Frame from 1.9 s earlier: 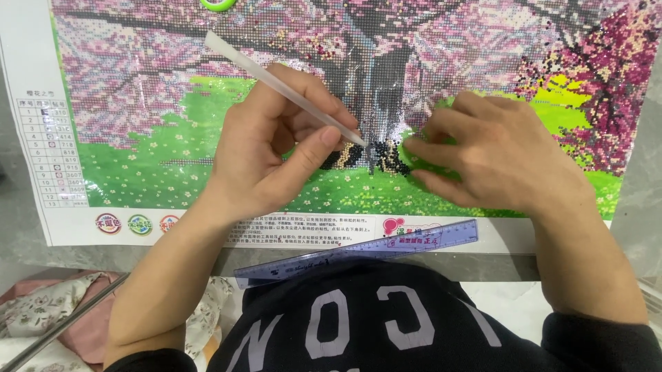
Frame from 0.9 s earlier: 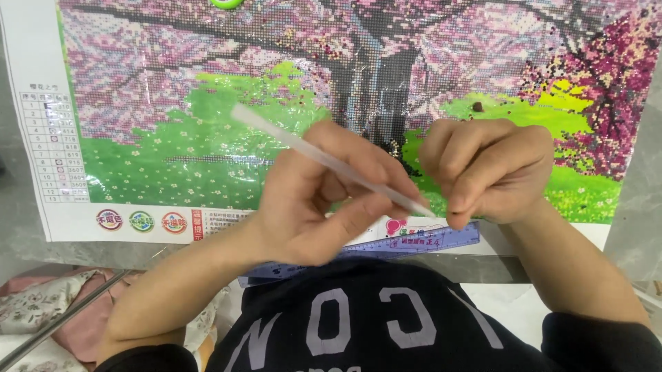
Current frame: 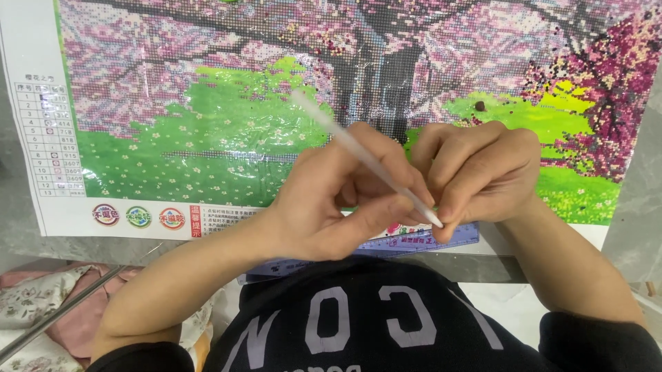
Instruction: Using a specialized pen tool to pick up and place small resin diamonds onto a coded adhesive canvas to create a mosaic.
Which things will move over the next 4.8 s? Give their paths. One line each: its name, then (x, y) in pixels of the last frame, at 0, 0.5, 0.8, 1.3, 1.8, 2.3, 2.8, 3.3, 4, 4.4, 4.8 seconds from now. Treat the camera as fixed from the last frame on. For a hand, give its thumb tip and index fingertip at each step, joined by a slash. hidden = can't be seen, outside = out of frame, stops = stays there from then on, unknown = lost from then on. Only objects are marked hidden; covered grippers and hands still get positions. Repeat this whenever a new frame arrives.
translucent white diamond painting pen: (366, 158) (396, 150) (396, 152) (287, 78) (313, 91) (320, 101) (281, 71) (275, 68) (279, 71) (302, 104) (323, 137)
small dark red wax lump: (480, 105) (480, 105) (480, 105) (480, 105) (480, 105) (480, 105) (480, 105) (480, 105) (472, 112) (448, 151) (407, 180)
left hand: (411, 210)/(413, 183) (415, 206)/(422, 186) (412, 209)/(418, 185) (334, 113)/(331, 111) (339, 115)/(333, 116) (341, 122)/(336, 121) (327, 97)/(324, 99) (324, 93)/(322, 96) (329, 96)/(328, 98) (354, 132)/(363, 133) (377, 162)/(385, 153)
right hand: (440, 241)/(440, 220) (433, 248)/(426, 228) (437, 241)/(433, 220) (415, 192)/(419, 173) (380, 184)/(387, 153) (380, 181)/(389, 151) (359, 204)/(357, 135) (351, 206)/(345, 131) (478, 110)/(474, 103) (452, 155)/(471, 140) (412, 183)/(435, 161)

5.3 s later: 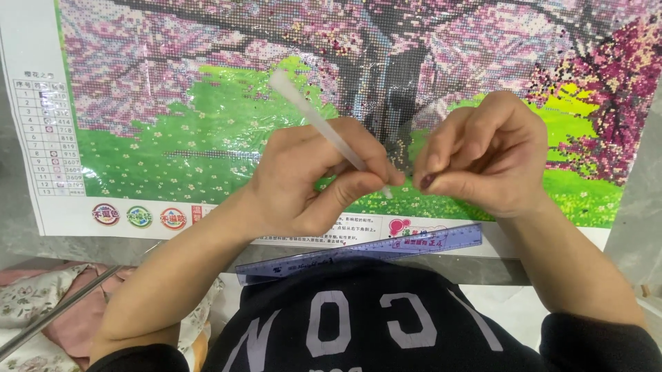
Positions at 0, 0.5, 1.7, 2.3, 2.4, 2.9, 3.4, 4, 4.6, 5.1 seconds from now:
translucent white diamond painting pen: (333, 136) (374, 182) (285, 41) (282, 57) (296, 59) (308, 54) (300, 49) (315, 88) (293, 115) (352, 122)
small dark red wax lump: (427, 182) (412, 185) (421, 151) hidden hidden hidden hidden hidden hidden hidden
left hand: (380, 177)/(389, 179) (402, 187)/(403, 171) (305, 75)/(301, 93) (330, 79)/(324, 70) (338, 84)/(331, 76) (343, 76)/(332, 78) (335, 62)/(323, 65) (359, 127)/(343, 103) (371, 170)/(356, 147) (392, 140)/(379, 129)
right hand: (429, 186)/(470, 159) (420, 190)/(453, 160) (431, 150)/(461, 140) (526, 69)/(569, 64) (530, 58)/(569, 62) (496, 59)/(516, 72) (484, 69)/(502, 82) (458, 80)/(479, 78) (464, 85)/(480, 82) (499, 78)/(504, 73)

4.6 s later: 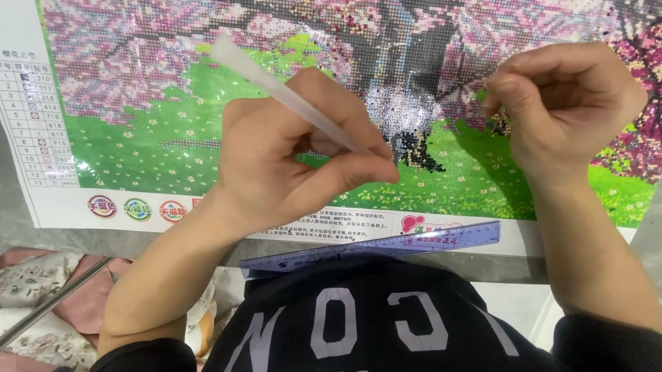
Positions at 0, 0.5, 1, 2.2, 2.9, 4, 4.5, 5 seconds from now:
translucent white diamond painting pen: (305, 110) (369, 113) (378, 107) (354, 73) (359, 76) (365, 79) (367, 85) (384, 103)
left hand: (395, 176)/(378, 148) (414, 134)/(400, 121) (414, 128)/(401, 113) (402, 96)/(382, 92) (404, 99)/(384, 92) (403, 100)/(384, 93) (410, 114)/(394, 101) (417, 124)/(399, 113)
right hand: (498, 71)/(516, 68) (542, 63)/(547, 57) (556, 65)/(552, 59) (439, 123)/(411, 146) (430, 122)/(413, 145) (424, 125)/(411, 141) (469, 115)/(458, 129) (526, 99)/(532, 89)

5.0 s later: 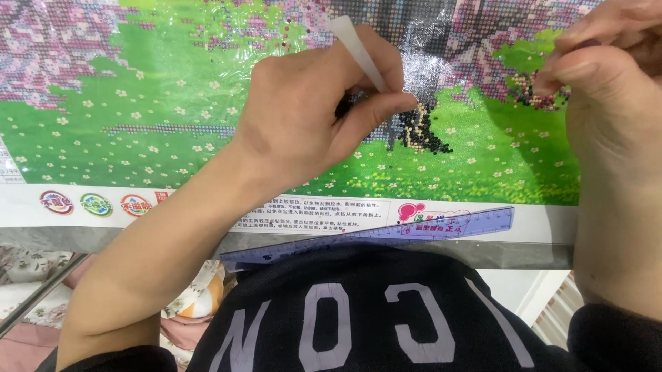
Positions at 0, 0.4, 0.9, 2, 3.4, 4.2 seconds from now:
translucent white diamond painting pen: (370, 70) (392, 85) (370, 53) (359, 50) (361, 53) (367, 58)
left hand: (414, 99)/(389, 85) (417, 98)/(394, 105) (408, 84)/(384, 78) (406, 87)/(380, 86) (402, 96)/(381, 84) (404, 101)/(383, 92)
right hand: (559, 53)/(568, 38) (565, 44)/(570, 31) (570, 45)/(592, 18) (441, 141)/(440, 131) (432, 123)/(403, 122) (430, 133)/(409, 125)

